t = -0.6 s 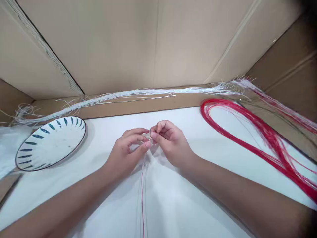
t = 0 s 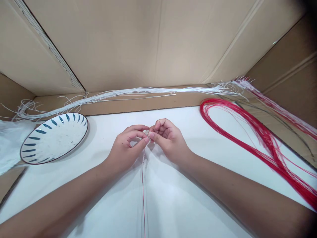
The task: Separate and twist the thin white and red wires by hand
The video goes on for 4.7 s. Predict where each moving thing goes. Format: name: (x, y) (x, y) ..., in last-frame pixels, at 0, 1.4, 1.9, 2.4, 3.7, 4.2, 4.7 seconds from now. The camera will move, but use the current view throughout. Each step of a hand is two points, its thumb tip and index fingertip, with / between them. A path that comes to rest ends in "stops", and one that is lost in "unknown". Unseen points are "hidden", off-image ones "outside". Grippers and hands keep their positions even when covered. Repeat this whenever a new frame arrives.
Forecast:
single twisted red and white wire strand: (144, 159) (131, 154) (130, 157) stops
left hand: (150, 137)/(150, 143) (138, 134)/(137, 137) (139, 135)/(137, 139) (139, 135)/(137, 140) stops
right hand: (148, 134)/(155, 130) (139, 124)/(140, 125) (137, 128)/(139, 128) stops

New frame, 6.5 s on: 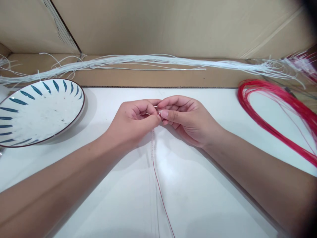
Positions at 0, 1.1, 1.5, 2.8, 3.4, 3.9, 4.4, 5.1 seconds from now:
single twisted red and white wire strand: (152, 152) (153, 151) (153, 151) (159, 151) (163, 148) stops
left hand: (165, 117)/(161, 125) (165, 118)/(161, 124) (165, 118)/(161, 124) (165, 116)/(164, 123) (168, 114)/(166, 123) (168, 116)/(161, 124) (170, 114)/(167, 124) (171, 113)/(164, 124)
right hand: (159, 115)/(161, 107) (162, 109)/(165, 106) (161, 110)/(166, 106) (164, 105)/(165, 106) (164, 106)/(167, 110) (164, 104)/(164, 111) (169, 95)/(165, 110) (170, 94)/(163, 109)

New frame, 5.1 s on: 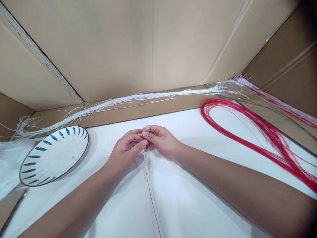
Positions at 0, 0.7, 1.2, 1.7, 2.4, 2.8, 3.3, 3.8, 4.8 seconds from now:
single twisted red and white wire strand: (146, 167) (144, 167) (146, 167) (144, 167) (144, 168) (145, 168) (136, 174) (147, 176) (157, 173)
left hand: (148, 140)/(146, 148) (145, 139)/(144, 145) (148, 142)/(148, 148) (151, 148)/(146, 154) (147, 140)/(145, 145) (147, 141)/(144, 148) (142, 145)/(139, 149) (143, 151)/(145, 154) (167, 166)/(161, 176)
right hand: (141, 131)/(144, 137) (139, 135)/(141, 138) (141, 132)/(144, 137) (142, 131)/(146, 136) (139, 134)/(143, 137) (140, 134)/(143, 137) (142, 140)/(139, 145) (149, 141)/(143, 148) (157, 120)/(155, 120)

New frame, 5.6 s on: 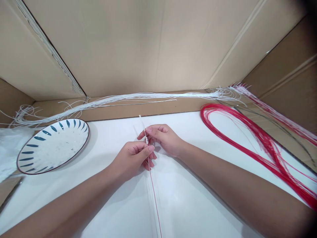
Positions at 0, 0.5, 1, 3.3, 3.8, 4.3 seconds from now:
left hand: (156, 145)/(154, 160) (151, 146)/(149, 158) (153, 148)/(144, 160) unknown
right hand: (144, 129)/(141, 140) (141, 133)/(142, 139) (142, 136)/(146, 137) unknown

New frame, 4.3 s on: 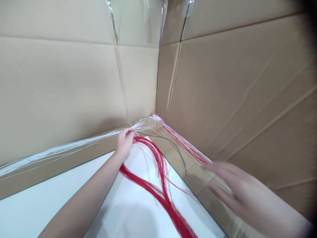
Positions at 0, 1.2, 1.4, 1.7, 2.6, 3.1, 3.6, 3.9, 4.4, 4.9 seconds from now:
bundle of twisted red and white wires: (192, 151) (210, 160) (212, 161) (209, 159) (210, 161) (215, 167) (213, 169) (207, 164) (200, 159) (203, 161)
left hand: (135, 129)/(135, 131) (122, 152)/(124, 156) (122, 152)/(125, 156) (123, 152)/(125, 156) (122, 151)/(125, 156) (123, 151)/(124, 156) (123, 152)/(125, 156) (127, 142)/(129, 141) (155, 119)/(154, 117) (144, 125)/(142, 124)
right hand: (205, 178)/(202, 166) (159, 126)/(162, 124) (159, 124)/(163, 123) (162, 120)/(166, 120) (166, 115)/(166, 117) (167, 113)/(165, 117) (168, 111)/(165, 117) (166, 112)/(165, 119) (163, 116)/(165, 121) (165, 112)/(164, 115)

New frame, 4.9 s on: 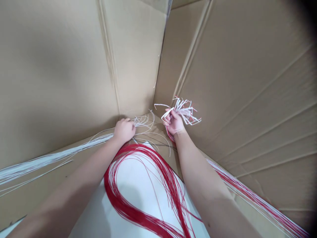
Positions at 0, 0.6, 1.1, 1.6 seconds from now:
bundle of twisted red and white wires: (219, 171) (223, 176) stops
left hand: (140, 126)/(138, 125) (144, 116)/(144, 113) (154, 122)/(155, 120) (158, 120)/(158, 123)
right hand: (170, 109)/(167, 112) (163, 116)/(164, 121) (161, 118)/(162, 123) (159, 118)/(160, 123)

